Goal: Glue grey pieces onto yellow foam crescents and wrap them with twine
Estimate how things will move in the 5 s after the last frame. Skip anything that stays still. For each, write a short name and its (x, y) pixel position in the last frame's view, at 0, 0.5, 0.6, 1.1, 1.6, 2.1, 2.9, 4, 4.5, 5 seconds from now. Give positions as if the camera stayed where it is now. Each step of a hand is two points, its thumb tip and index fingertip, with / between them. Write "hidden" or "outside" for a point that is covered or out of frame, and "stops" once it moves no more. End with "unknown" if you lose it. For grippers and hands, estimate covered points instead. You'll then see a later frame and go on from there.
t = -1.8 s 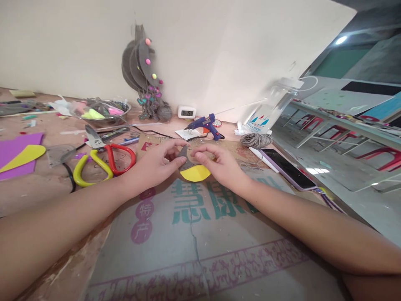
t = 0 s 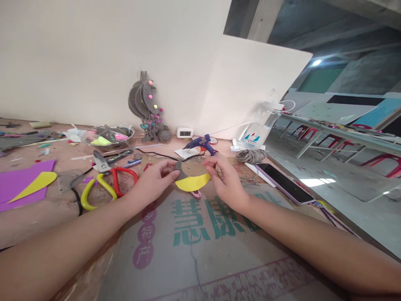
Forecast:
yellow foam crescent partly wrapped in grey twine: (190, 182) (186, 182) (185, 184) (186, 183) (188, 182) (188, 182) (189, 187) (192, 171) stops
left hand: (182, 172)/(182, 165) (181, 172)/(179, 168) (181, 172)/(179, 167) (182, 171)/(180, 168) (183, 172)/(181, 167) (183, 173)/(181, 168) (182, 175)/(184, 170) (181, 169)/(179, 175) stops
right hand: (210, 167)/(202, 166) (193, 187)/(182, 178) (192, 188)/(181, 179) (196, 185)/(183, 176) (200, 173)/(202, 176) (201, 169)/(199, 172) (195, 175)/(193, 178) (203, 162)/(203, 170) (194, 176)/(197, 186) (195, 173)/(194, 180)

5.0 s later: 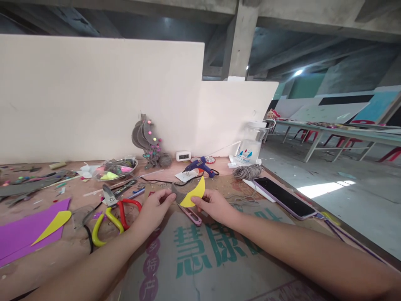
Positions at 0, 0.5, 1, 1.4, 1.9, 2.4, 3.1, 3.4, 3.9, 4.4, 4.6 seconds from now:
yellow foam crescent partly wrapped in grey twine: (191, 197) (191, 196) (193, 195) (195, 194) (193, 195) (191, 198) (193, 201) (195, 200) (189, 192) (187, 187) (187, 187)
left hand: (176, 194)/(174, 202) (176, 194)/(176, 202) (177, 196)/(178, 200) (168, 194)/(168, 201) (170, 190)/(172, 189) (177, 195)/(175, 197) (181, 202)/(171, 210) (184, 205)/(172, 212) (178, 197)/(172, 205) (175, 194)/(170, 204) (175, 193)/(169, 203)
right hand: (192, 199)/(192, 205) (192, 198)/(191, 202) (195, 195)/(197, 205) (197, 195)/(197, 203) (195, 196)/(201, 206) (193, 198)/(199, 207) (188, 203)/(188, 207) (189, 204)/(194, 217) (203, 183)/(199, 187) (199, 189)/(196, 196) (196, 192)/(197, 196)

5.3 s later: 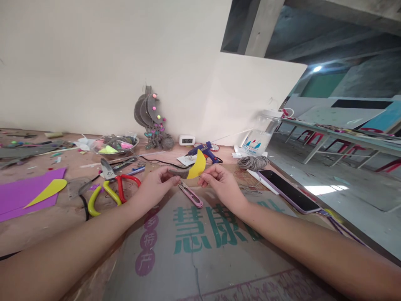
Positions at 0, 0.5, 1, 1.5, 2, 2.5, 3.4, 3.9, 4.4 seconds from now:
yellow foam crescent partly wrapped in grey twine: (194, 170) (194, 170) (195, 171) (184, 190) (185, 191) (185, 193) stops
left hand: (181, 177)/(179, 178) (181, 177)/(178, 179) (181, 178)/(180, 179) (177, 171)/(177, 168) (181, 177)/(180, 171) (181, 177)/(181, 171) stops
right hand: (201, 174)/(205, 175) (206, 178)/(206, 177) (202, 174)/(201, 172) (203, 183)/(197, 174) (200, 181)/(197, 179) (203, 178)/(199, 179) (201, 182)/(200, 177) (204, 183)/(199, 176) (194, 184)/(195, 190)

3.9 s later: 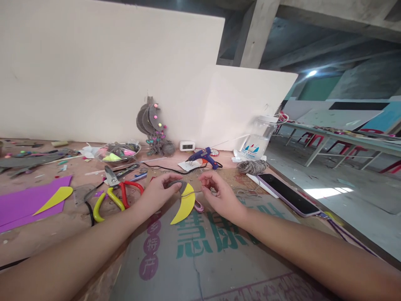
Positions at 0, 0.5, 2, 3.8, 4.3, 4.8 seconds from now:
left hand: (182, 184)/(183, 178) (183, 184)/(183, 178) (179, 179)/(180, 186) (181, 182)/(180, 190) stops
right hand: (205, 188)/(199, 181) (195, 190)/(195, 195) (181, 146)/(173, 146) (162, 140)/(163, 136) (216, 160)/(216, 158) (207, 161)/(208, 158)

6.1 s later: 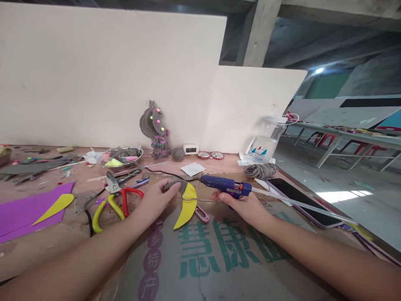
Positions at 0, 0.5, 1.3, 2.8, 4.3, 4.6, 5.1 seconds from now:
blue hot glue gun: (227, 186) (219, 188) (210, 204) (207, 206) (211, 204) (212, 202) (214, 200)
right hand: (218, 192)/(216, 196) (217, 195)/(214, 200) (208, 211)/(211, 206) (207, 212)/(212, 209) (209, 209)/(217, 209) (209, 208)/(217, 207) (210, 205)/(216, 204)

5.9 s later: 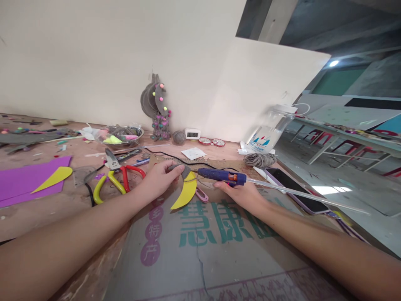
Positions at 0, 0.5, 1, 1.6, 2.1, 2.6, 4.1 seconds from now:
yellow foam crescent partly wrapped in grey twine: (189, 186) (189, 185) (190, 185) (191, 186) (190, 186) (188, 184) (191, 194)
blue hot glue gun: (222, 176) (222, 175) (237, 152) (208, 144) stops
left hand: (184, 166)/(176, 178) (184, 166)/(177, 177) (185, 166)/(177, 177) (186, 166)/(178, 176) (186, 166)/(178, 177) (183, 164)/(177, 176) (191, 174)/(183, 182)
right hand: (214, 182)/(215, 183) (214, 182)/(219, 183) (235, 155)/(226, 165) (207, 148)/(210, 148) (215, 156)/(217, 146) (199, 183)/(199, 181) (203, 175)/(203, 177)

